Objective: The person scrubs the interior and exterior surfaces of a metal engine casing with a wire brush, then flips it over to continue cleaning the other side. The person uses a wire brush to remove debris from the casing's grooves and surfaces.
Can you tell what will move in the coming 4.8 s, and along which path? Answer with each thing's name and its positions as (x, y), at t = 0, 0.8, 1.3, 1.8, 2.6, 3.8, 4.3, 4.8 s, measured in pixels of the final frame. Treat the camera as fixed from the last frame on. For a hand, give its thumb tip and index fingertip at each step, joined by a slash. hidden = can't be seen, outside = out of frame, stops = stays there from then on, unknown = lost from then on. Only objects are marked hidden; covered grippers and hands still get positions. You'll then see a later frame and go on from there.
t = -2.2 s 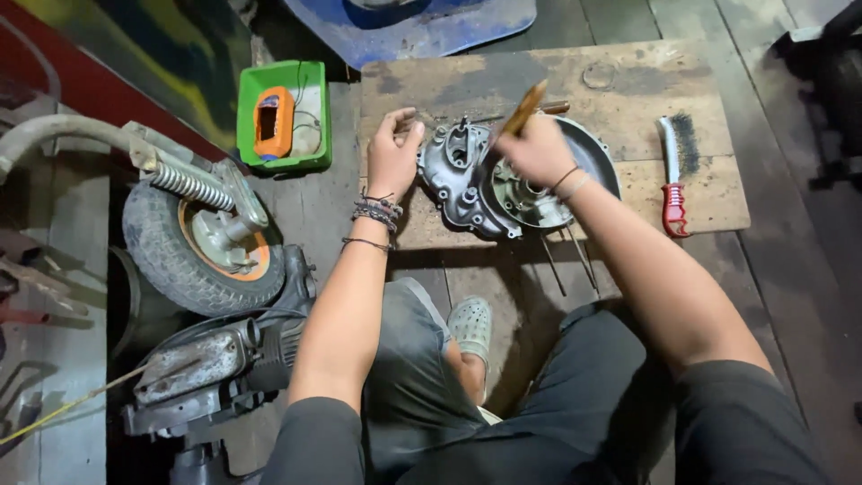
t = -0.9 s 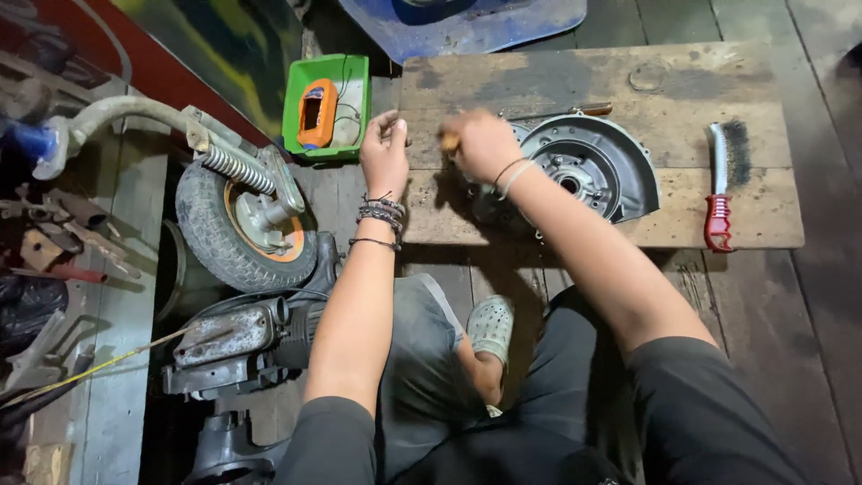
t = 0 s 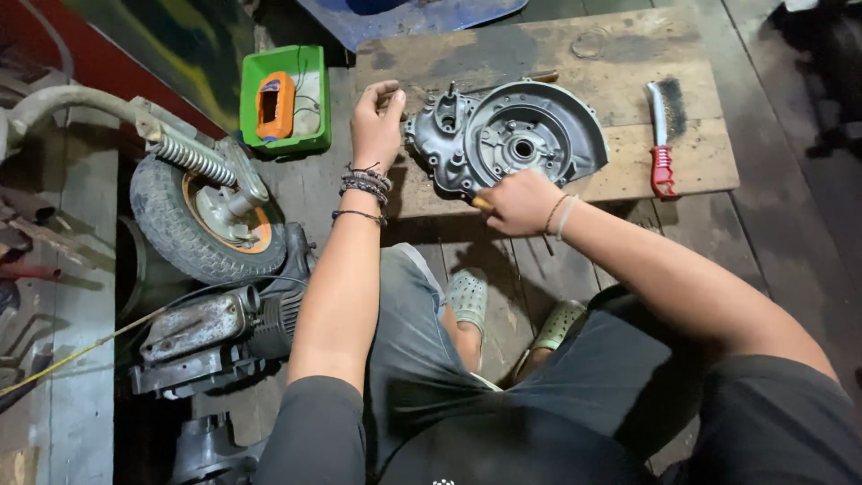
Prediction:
wooden-handled brush: (482, 203) (422, 207) (406, 153) (409, 172) (459, 199) (470, 65) (459, 73) (440, 79)
left hand: (399, 93)/(400, 86) (390, 123)/(384, 118) (370, 115)/(368, 113) (362, 109)/(359, 107) (408, 131)/(404, 126) (394, 116)/(391, 111) (383, 119)/(380, 115) (387, 120)/(384, 116)
right hand: (490, 217)/(497, 206) (429, 210)/(426, 199) (408, 156)/(404, 144) (405, 148)/(407, 147) (461, 214)/(466, 202) (450, 78)/(452, 75) (441, 84)/(454, 84) (422, 94)/(437, 90)

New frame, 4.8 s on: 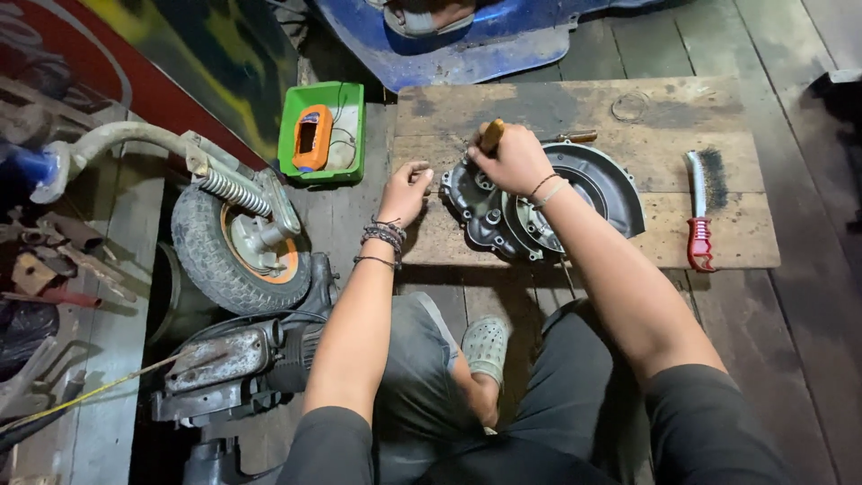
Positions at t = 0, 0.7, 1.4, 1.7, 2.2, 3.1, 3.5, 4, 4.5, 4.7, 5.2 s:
wooden-handled brush: (489, 139) (480, 154) (458, 169) (478, 157) (551, 125) (702, 165) (743, 206) outside outside (849, 255) (807, 286)
left hand: (429, 170)/(425, 164) (419, 164)/(416, 159) (417, 161)/(414, 156) (423, 160)/(419, 155) (428, 164)/(427, 160) (501, 168)/(498, 160) (627, 183)/(617, 166) (765, 253)/(759, 224) (750, 230)/(750, 203) (742, 230)/(743, 206) (720, 235)/(717, 220)
right hand: (470, 152)/(484, 148) (470, 155)/(469, 148) (448, 170)/(450, 163) (457, 159)/(462, 152) (525, 130)/(527, 124) (691, 173)/(692, 165) (726, 217)/(734, 218) outside (835, 260)/outside (821, 280)/(843, 279) (774, 288)/(780, 292)

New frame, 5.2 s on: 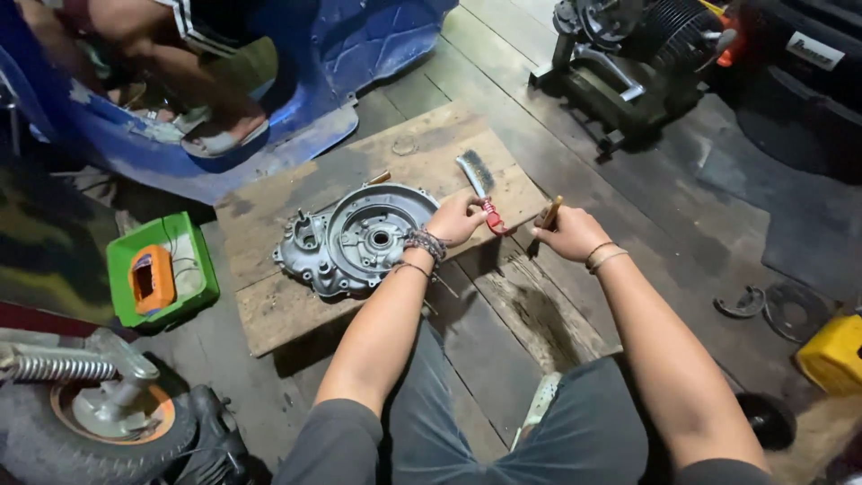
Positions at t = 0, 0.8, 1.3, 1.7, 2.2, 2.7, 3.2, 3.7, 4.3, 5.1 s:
silver metal engine casing: (358, 242) (358, 242) (358, 241) (358, 236) (356, 217) (317, 198) (234, 220) (200, 256) (224, 247) (396, 197)
wooden-handled brush: (547, 220) (537, 220) (536, 220) (539, 216) (537, 210) (516, 205) (505, 201) (405, 212) (441, 183) (498, 181)
left hand: (488, 211)/(485, 202) (445, 233)/(433, 225) (415, 238)/(413, 244) (409, 237)/(404, 238) (404, 240)/(384, 222) (343, 216)/(315, 210) (254, 240)/(217, 220) (247, 259)/(188, 264) (232, 270)/(207, 267) (343, 214)/(349, 216)
right hand: (529, 231)/(539, 232) (523, 234)/(527, 229) (525, 231)/(528, 227) (527, 228)/(529, 224) (523, 222)/(524, 216) (505, 214)/(511, 211) (491, 209)/(503, 209) (390, 226)/(395, 216) (428, 192)/(431, 184) (478, 193)/(485, 198)

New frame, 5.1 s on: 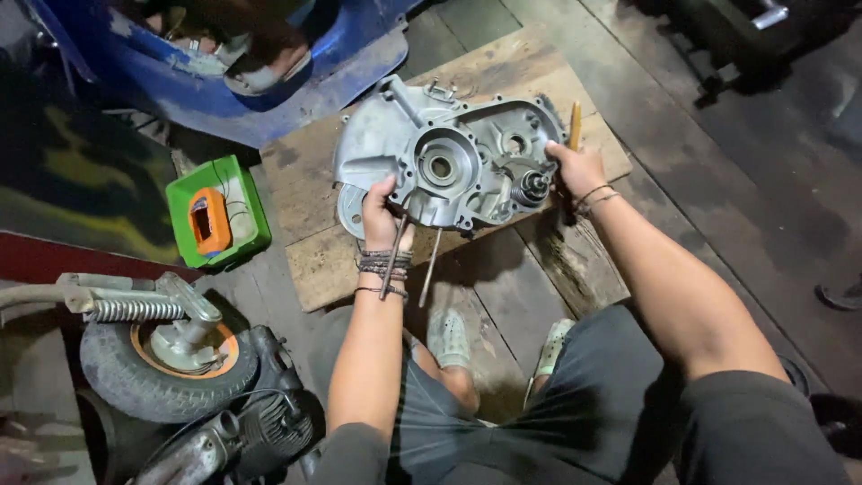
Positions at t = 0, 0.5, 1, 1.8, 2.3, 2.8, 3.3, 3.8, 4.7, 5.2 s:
silver metal engine casing: (454, 158) (447, 168) (455, 172) (455, 178) (451, 180) (438, 181) (438, 177) (430, 175) stops
wooden-handled brush: (574, 135) (561, 129) (568, 132) (561, 138) (560, 136) (563, 119) (493, 111) (448, 156) (458, 150) (402, 156)
left hand: (393, 177)/(400, 179) (393, 177)/(390, 204) (398, 184)/(400, 218) (403, 197)/(385, 218) (402, 198)/(387, 222) (427, 180)/(407, 171) (428, 205)/(411, 187) (400, 200)/(400, 185) (391, 194)/(393, 179) (344, 180)/(341, 167)
right hand: (547, 149)/(554, 154) (539, 143)/(552, 150) (545, 149)/(559, 158) (540, 148)/(553, 159) (544, 146)/(557, 156) (538, 108)/(539, 128) (480, 112)/(479, 107) (433, 167)/(437, 161) (435, 169)/(435, 165) (389, 172)/(396, 164)

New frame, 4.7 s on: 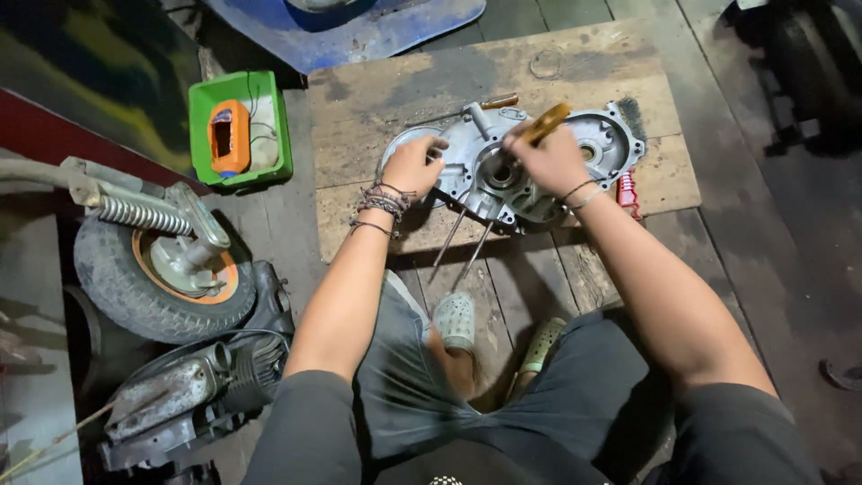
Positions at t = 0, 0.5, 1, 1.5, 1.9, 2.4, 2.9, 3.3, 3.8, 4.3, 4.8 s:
silver metal engine casing: (517, 168) (517, 168) (517, 168) (517, 168) (517, 168) (517, 168) (517, 168) (517, 168) (517, 168) (531, 183) (538, 192)
wooden-handled brush: (532, 135) (469, 125) (432, 153) (471, 103) (485, 92) (508, 80) (543, 76) (566, 67) (595, 91) (637, 94) (627, 117)
left hand: (442, 161)/(447, 146) (398, 133)/(398, 118) (391, 128)/(389, 113) (400, 133)/(402, 120) (402, 132)/(404, 118) (397, 123)/(399, 113) (406, 124)/(406, 115) (412, 126)/(411, 116) (439, 153)/(435, 142) (479, 165)/(466, 148) (512, 146)/(502, 128)
right hand: (501, 148)/(501, 143) (451, 137)/(460, 131) (418, 166)/(428, 165) (452, 103)/(449, 110) (463, 88)/(469, 99) (497, 83)/(497, 99) (536, 88)/(530, 66) (548, 61)/(554, 79) (577, 83)/(576, 85) (620, 88)/(626, 92) (606, 120)/(617, 127)

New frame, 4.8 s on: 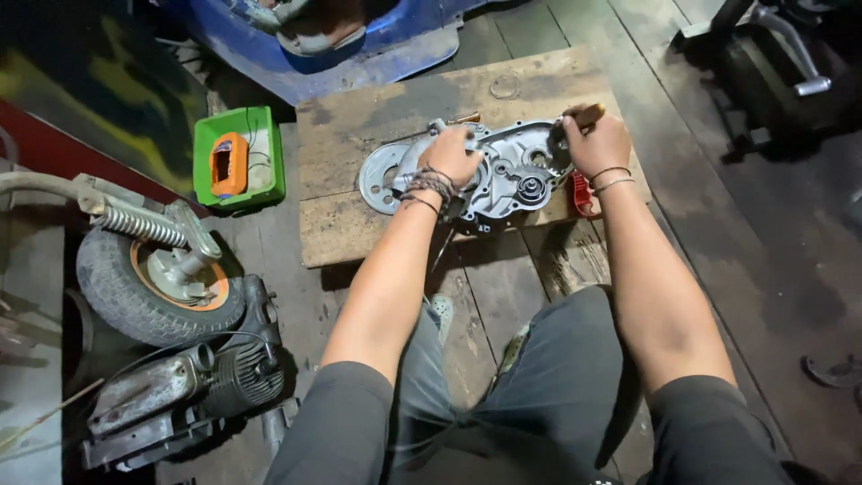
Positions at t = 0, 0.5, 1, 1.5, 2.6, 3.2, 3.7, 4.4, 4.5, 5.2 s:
silver metal engine casing: (493, 172) (494, 172) (475, 159) (473, 163) stops
wooden-handled brush: (582, 120) (565, 135) (515, 143) (542, 115) (559, 124) (527, 133) (555, 121) (549, 134) (567, 126) (573, 121)
left hand: (483, 149)/(474, 135) (496, 159)/(488, 143) (467, 160)/(463, 147) (469, 163)/(469, 151) (469, 159)/(468, 148) (465, 163)/(466, 152) (465, 162)/(465, 152) (463, 163)/(463, 152) (467, 166)/(467, 154) (459, 158)/(460, 147)
right hand: (563, 122)/(575, 130) (547, 138)/(550, 132) (499, 146)/(499, 138) (519, 117)/(523, 119) (533, 124)/(538, 118) (509, 138)/(510, 132) (539, 118)/(541, 115) (532, 137)/(531, 131) (549, 123)/(548, 114) (557, 132)/(576, 137)

